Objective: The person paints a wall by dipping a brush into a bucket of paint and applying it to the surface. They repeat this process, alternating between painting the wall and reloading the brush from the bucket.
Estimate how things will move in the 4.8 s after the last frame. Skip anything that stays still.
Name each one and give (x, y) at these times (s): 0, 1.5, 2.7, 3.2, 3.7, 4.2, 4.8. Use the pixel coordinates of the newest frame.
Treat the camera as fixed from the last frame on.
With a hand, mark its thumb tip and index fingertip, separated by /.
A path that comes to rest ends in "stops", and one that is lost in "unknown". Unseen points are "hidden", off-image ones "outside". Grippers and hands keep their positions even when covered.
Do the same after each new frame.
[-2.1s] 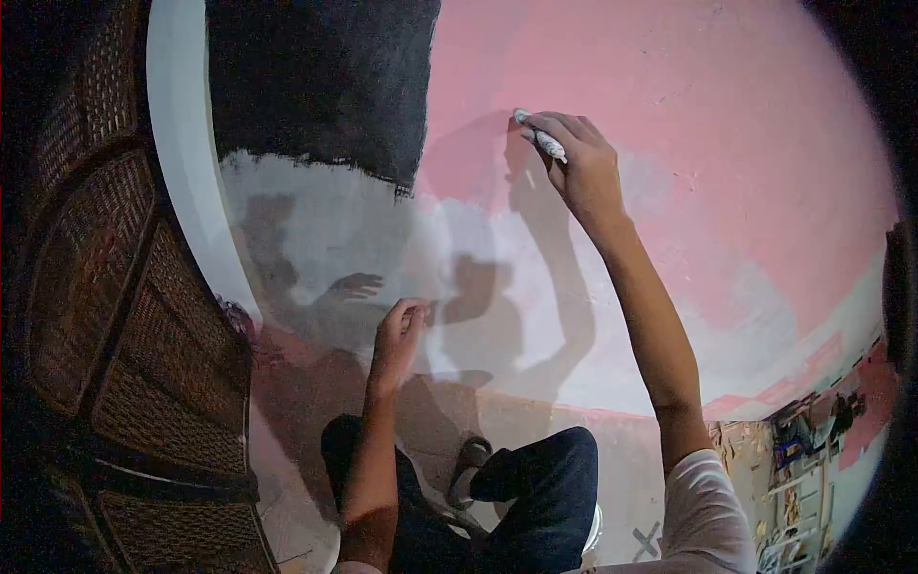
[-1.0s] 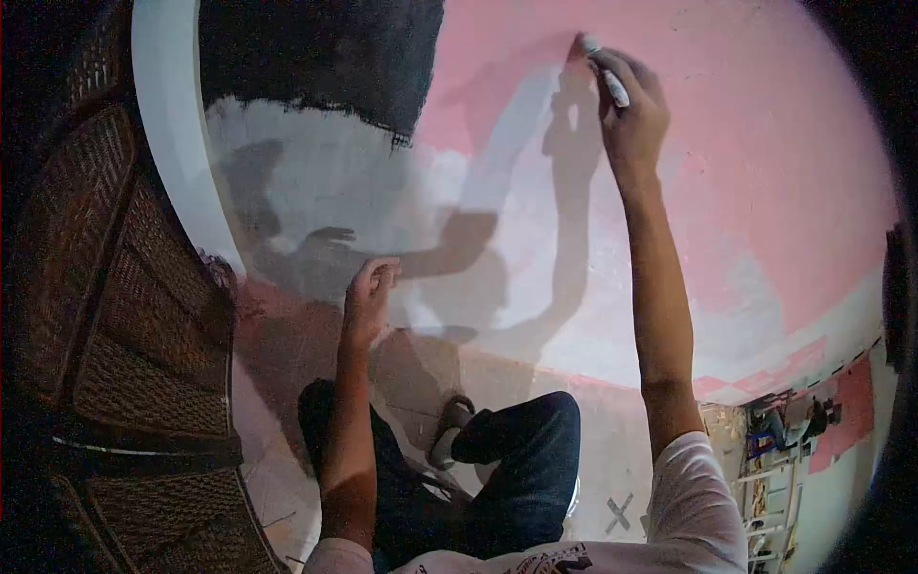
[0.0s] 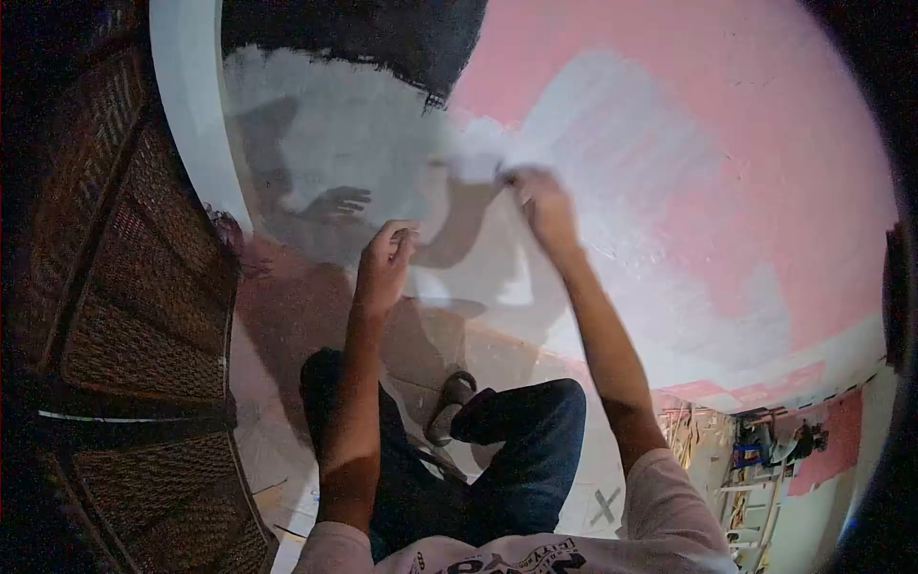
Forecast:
paint-covered flat paintbrush: (515, 178) (567, 113) (670, 104) (672, 94) (574, 164) (561, 204) (561, 206)
right hand: (527, 190)/(518, 175) (579, 129)/(565, 107) (651, 113)/(652, 91) (666, 105)/(661, 81) (593, 172)/(580, 155) (571, 214)/(561, 196) (579, 208)/(567, 192)

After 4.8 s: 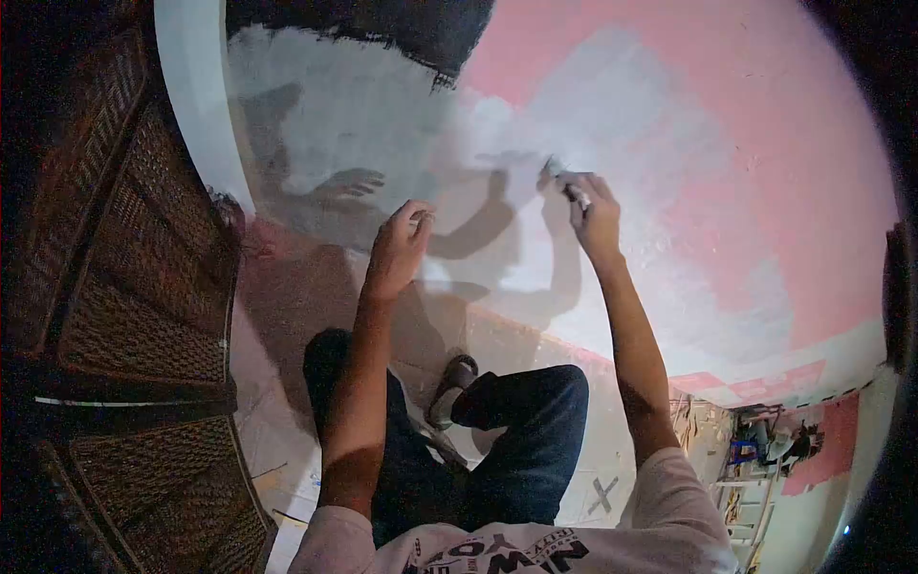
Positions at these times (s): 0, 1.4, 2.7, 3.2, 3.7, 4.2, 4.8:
paint-covered flat paintbrush: (568, 187) (595, 245) (571, 460) (535, 460) (528, 460) (557, 472) (540, 474)
left hand: (429, 218)/(429, 214) (426, 234)/(421, 229) (608, 339)/(615, 331) (600, 382)/(603, 381) stops
right hand: (587, 188)/(575, 172) (596, 250)/(596, 237) (579, 458)/(574, 455) (538, 457)/(536, 458) (534, 459)/(530, 462) (563, 479)/(557, 476) (544, 471)/(536, 475)

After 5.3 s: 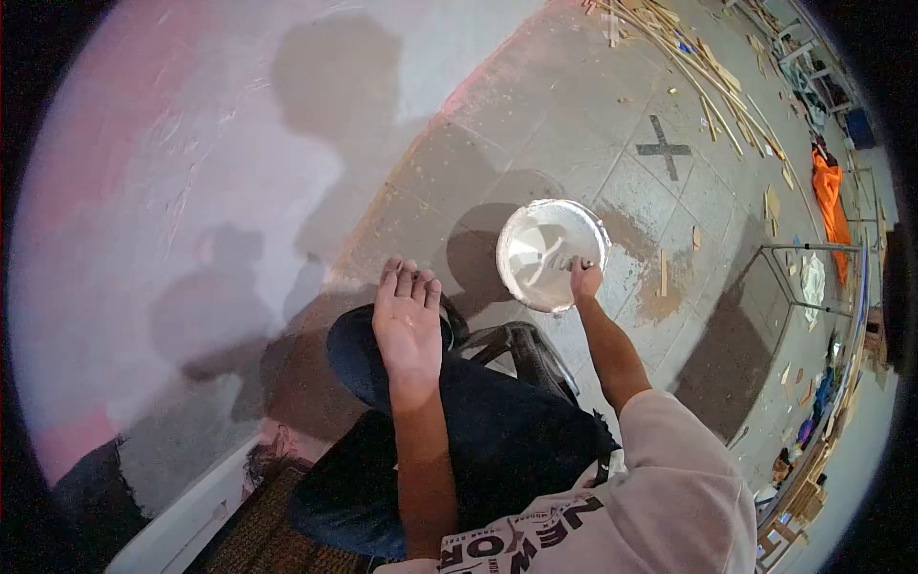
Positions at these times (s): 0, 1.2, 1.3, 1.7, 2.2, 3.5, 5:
paint-covered flat paintbrush: (575, 263) hidden hidden hidden hidden (134, 453) (79, 502)
left hand: (387, 280)/(393, 256) (208, 507)/(199, 490) (210, 515)/(202, 499) (202, 510)/(194, 496) (198, 516)/(191, 504) (203, 520)/(197, 505) (199, 514)/(194, 498)

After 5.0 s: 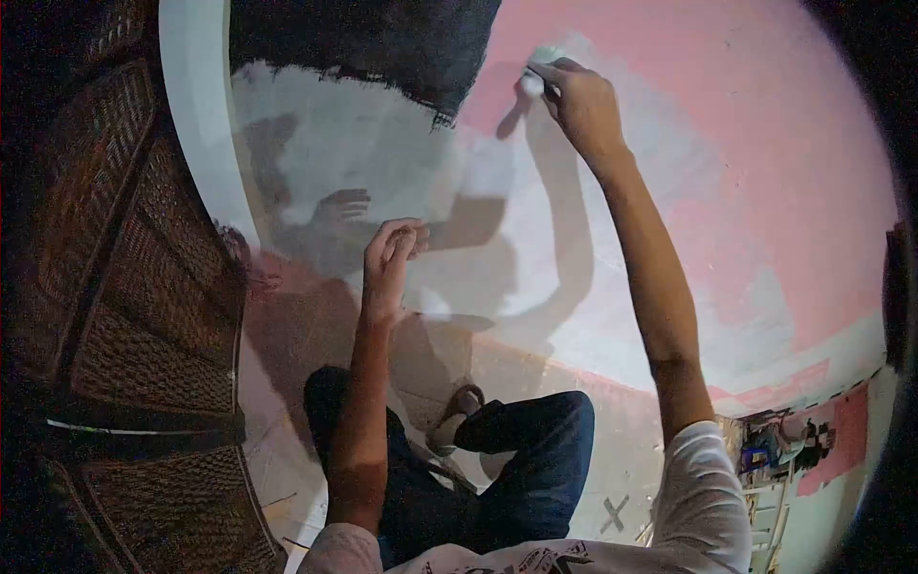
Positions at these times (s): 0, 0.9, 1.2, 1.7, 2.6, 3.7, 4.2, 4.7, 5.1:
paint-covered flat paintbrush: (538, 75) (646, 36) (499, 192) (513, 169) (590, 52) (517, 233) (647, 369) (633, 433) (551, 458)
left hand: (410, 229)/(419, 225) (405, 236)/(411, 229) (417, 236)/(426, 229) (435, 234)/(441, 229) (420, 239)/(425, 234) (456, 242)/(462, 238) (482, 273)/(487, 268) (518, 261)/(519, 262) (598, 360)/(591, 351)
right hand: (554, 81)/(542, 56) (629, 53)/(627, 33) (521, 191)/(508, 172) (534, 176)/(522, 157) (588, 73)/(583, 49) (518, 237)/(517, 225) (654, 376)/(648, 371) (632, 426)/(631, 424) (549, 451)/(551, 453)

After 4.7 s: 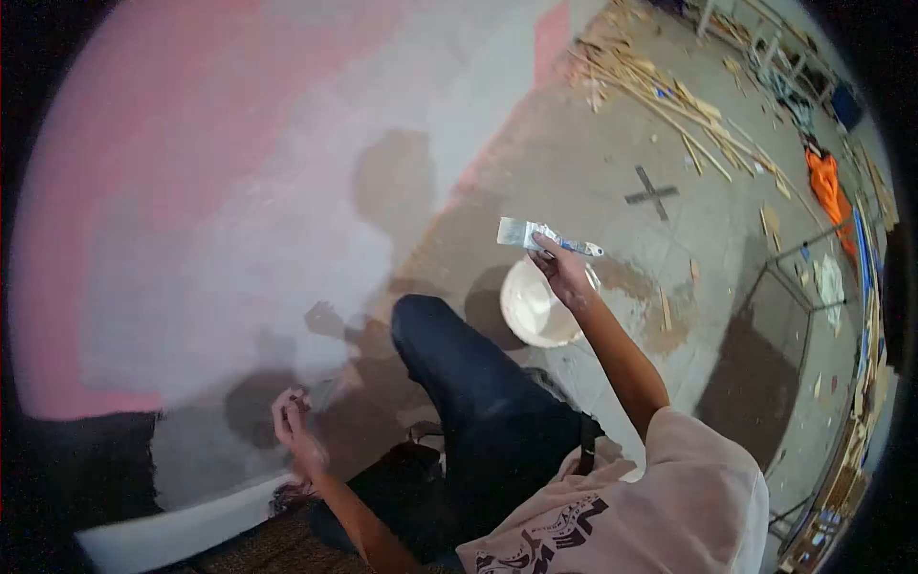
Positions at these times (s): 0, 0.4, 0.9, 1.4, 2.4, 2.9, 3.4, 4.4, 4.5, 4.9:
paint-covered flat paintbrush: (545, 238) (557, 294) (547, 301) (553, 296) (571, 306) (565, 303) (564, 300) (570, 297) (576, 293) (539, 213)
left hand: (279, 406)/(283, 395) (375, 371)/(371, 358) (430, 290)/(430, 287) (442, 287)/(443, 277) (455, 287)/(457, 279) (446, 292)/(451, 284) (447, 293)/(450, 285) (439, 296)/(443, 286) (425, 301)/(433, 292) (270, 420)/(271, 409)
right hand: (534, 239)/(532, 235) (547, 294)/(553, 289) (532, 303)/(540, 298) (543, 292)/(550, 290) (556, 309)/(565, 308) (553, 305)/(561, 301) (552, 304)/(558, 299) (570, 290)/(574, 293) (578, 286)/(578, 292) (547, 210)/(539, 211)

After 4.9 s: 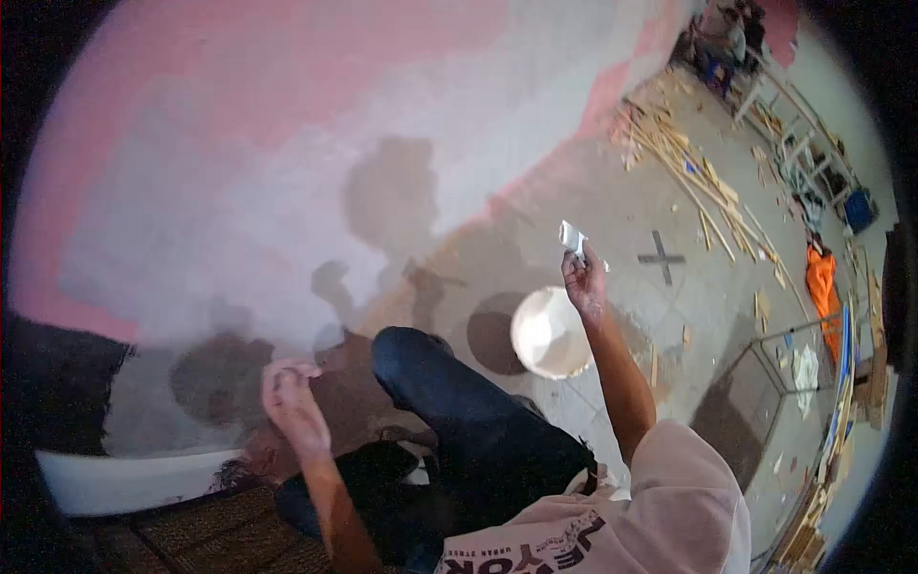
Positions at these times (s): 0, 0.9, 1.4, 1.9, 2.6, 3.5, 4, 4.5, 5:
paint-covered flat paintbrush: (578, 245) (70, 293) (63, 364) (48, 346) (29, 322) (160, 386) (118, 377) (143, 380) (172, 431)
left hand: (284, 375)/(289, 364) (197, 446)/(198, 434) (196, 454)/(197, 441) (199, 465)/(202, 452) (202, 451)/(203, 439) (201, 452)/(202, 439) (198, 450)/(201, 437) (199, 451)/(201, 439) (216, 457)/(221, 438)
right hand: (586, 244)/(577, 244) (74, 316)/(83, 300) (70, 362)/(54, 371) (53, 341)/(42, 356) unknown

